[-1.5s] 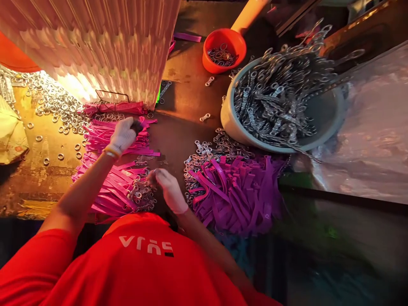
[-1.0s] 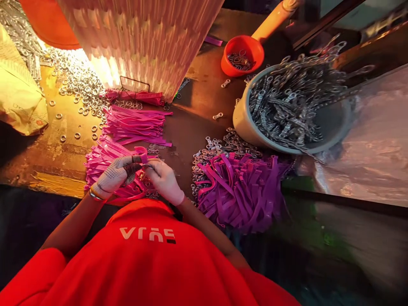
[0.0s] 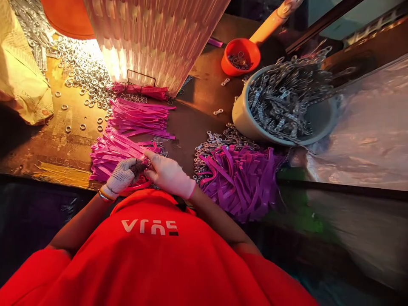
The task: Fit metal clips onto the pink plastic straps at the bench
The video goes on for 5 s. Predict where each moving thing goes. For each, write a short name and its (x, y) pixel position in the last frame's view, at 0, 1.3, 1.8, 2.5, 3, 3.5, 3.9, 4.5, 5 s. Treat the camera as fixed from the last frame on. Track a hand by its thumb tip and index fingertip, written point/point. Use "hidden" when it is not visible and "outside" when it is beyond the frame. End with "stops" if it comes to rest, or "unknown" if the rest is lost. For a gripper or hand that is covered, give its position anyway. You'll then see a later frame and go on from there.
metal clip: hidden hidden hidden (148, 157) (152, 156) (154, 161) (170, 145) (177, 142) (147, 149)
pink plastic strap: hidden hidden hidden hidden hidden hidden hidden (165, 128) (141, 138)
handful of metal rings: hidden hidden (125, 171) (136, 175) (140, 176) hidden hidden hidden hidden
left hand: (146, 167)/(142, 175) (124, 143)/(128, 146) (131, 155)/(139, 156) (147, 163)/(145, 164) (152, 160)/(148, 164) (159, 161)/(152, 166) (163, 125)/(164, 127) (164, 127)/(172, 121) (145, 162)/(150, 161)
right hand: (146, 169)/(145, 157) (207, 143)/(205, 146) (202, 142)/(199, 145) (148, 157)/(147, 151) (155, 156)/(147, 149) (157, 161)/(157, 166) (172, 145)/(170, 155) (176, 143)/(171, 150) (148, 145)/(146, 154)

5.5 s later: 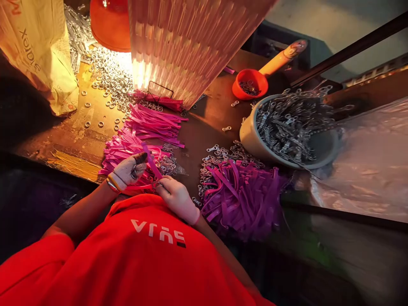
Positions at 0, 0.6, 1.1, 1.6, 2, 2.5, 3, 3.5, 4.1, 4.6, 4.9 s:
metal clip: (157, 182) (137, 168) hidden hidden hidden hidden hidden hidden hidden hidden hidden
pink plastic strap: (152, 165) (133, 164) (131, 173) (132, 160) (132, 151) hidden hidden hidden hidden hidden hidden
metal clip: hidden hidden hidden hidden hidden hidden (194, 154) (153, 166) (139, 172) (141, 176) (142, 173)
handful of metal rings: hidden hidden hidden hidden hidden (132, 167) (145, 186) (131, 177) hidden hidden hidden
left hand: (147, 156)/(149, 156) (132, 163)/(132, 170) (128, 187)/(127, 190) (128, 183)/(123, 189) unknown
right hand: (157, 185)/(157, 193) (144, 175)/(138, 168) (136, 179)/(137, 176) (126, 185)/(137, 184) (147, 166)/(156, 166) (214, 152)/(210, 150) (196, 153)/(192, 152) (153, 170)/(154, 160) (137, 172)/(140, 171) (145, 178)/(146, 181) (146, 174)/(147, 180)

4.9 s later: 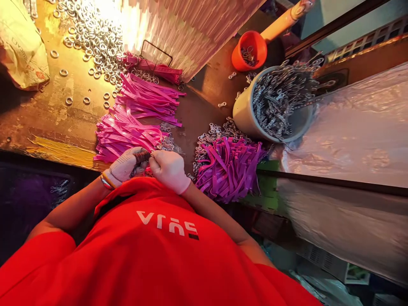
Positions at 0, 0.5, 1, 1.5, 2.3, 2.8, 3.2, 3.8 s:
metal clip: (147, 158) (183, 140) (183, 128) (166, 133) (161, 150) hidden hidden hidden
pink plastic strap: hidden hidden (180, 92) (167, 125) (156, 135) (152, 140) hidden hidden
left hand: (153, 156)/(147, 161) (172, 112)/(170, 114) (181, 96)/(178, 101) (169, 131)/(161, 138) (160, 156)/(158, 161) (144, 145)/(145, 146) (132, 117)/(132, 118) (158, 146)/(154, 142)
right hand: (151, 158)/(151, 164) (184, 142)/(180, 151) (187, 130)/(180, 127) (168, 136)/(165, 133) (160, 156)/(159, 146) (157, 151)/(163, 148) (187, 133)/(188, 135) (205, 138)/(205, 141)

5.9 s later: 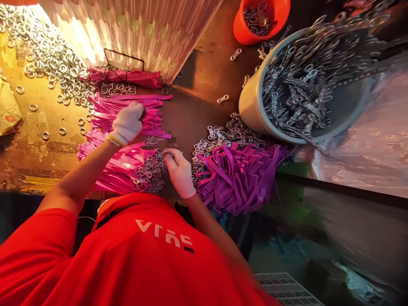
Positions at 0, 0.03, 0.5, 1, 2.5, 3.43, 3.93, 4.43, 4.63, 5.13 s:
metal clip: (162, 155) (162, 153) (137, 170) (131, 192) hidden hidden hidden hidden hidden hidden
pink plastic strap: (145, 105) (146, 112) (128, 166) (128, 177) hidden hidden hidden hidden hidden hidden
metal clip: hidden hidden hidden hidden hidden (127, 199) (135, 186) (151, 171) (145, 167) (128, 184)
pink plastic strap: hidden hidden hidden hidden hidden hidden hidden hidden (141, 130) (125, 156)
handful of metal rings: hidden hidden hidden hidden (110, 200) (118, 214) hidden hidden hidden hidden
left hand: (142, 117)/(144, 118) (142, 121)/(143, 121) (129, 174)/(127, 179) (132, 206)/(130, 206) (115, 175)/(129, 176) (129, 206)/(128, 203) (135, 185)/(132, 188) unknown
right hand: (167, 155)/(162, 152) (166, 153)/(161, 150) (139, 174)/(132, 164) (139, 192)/(137, 184) (195, 150)/(199, 147) (130, 197)/(127, 196) (135, 189)/(138, 193) (153, 176)/(151, 172) (147, 171)/(143, 166) (133, 186)/(134, 180)

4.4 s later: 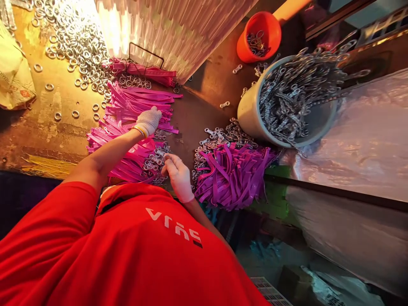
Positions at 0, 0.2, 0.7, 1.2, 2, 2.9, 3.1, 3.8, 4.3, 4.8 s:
metal clip: (164, 156) (159, 151) (143, 164) (144, 172) hidden hidden hidden hidden hidden hidden
pink plastic strap: hidden (152, 122) (136, 145) (139, 149) (129, 149) (105, 151) stops
metal clip: hidden hidden hidden hidden hidden (166, 147) (145, 156) (139, 174) (139, 167) (155, 161)
right hand: (167, 159)/(162, 158) (162, 153)/(157, 150) (147, 168)/(146, 163) (145, 173)/(142, 164) (145, 166)/(152, 161) (173, 149)/(169, 143) (147, 165)/(143, 152) (143, 171)/(137, 163) (146, 170)/(139, 162) (155, 164)/(158, 169)

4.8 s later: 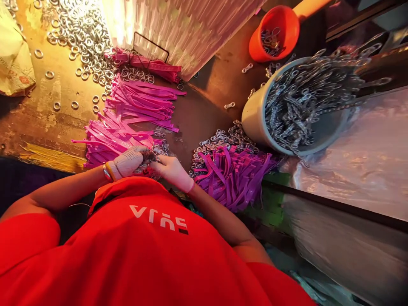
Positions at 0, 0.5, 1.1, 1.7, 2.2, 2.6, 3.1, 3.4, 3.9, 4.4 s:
metal clip: (150, 158) (166, 134) (145, 150) (139, 168) (144, 159) hidden hidden hidden hidden hidden
pink plastic strap: hidden (161, 102) (143, 139) (131, 153) (125, 152) hidden hidden hidden hidden hidden
metal clip: hidden hidden hidden hidden hidden hidden (162, 156) (135, 164) (136, 165) (146, 167)
left hand: (153, 158)/(150, 164) (158, 110)/(160, 109) (145, 158)/(142, 163) (134, 173)/(134, 178) unknown
right hand: (150, 161)/(153, 167) (168, 135)/(163, 131) (148, 153)/(147, 149) (138, 175)/(145, 168) (143, 167)/(152, 163) (194, 152)/(196, 149) (168, 159)/(163, 152) (135, 174)/(136, 158) (138, 164)/(136, 158) (145, 170)/(147, 170)

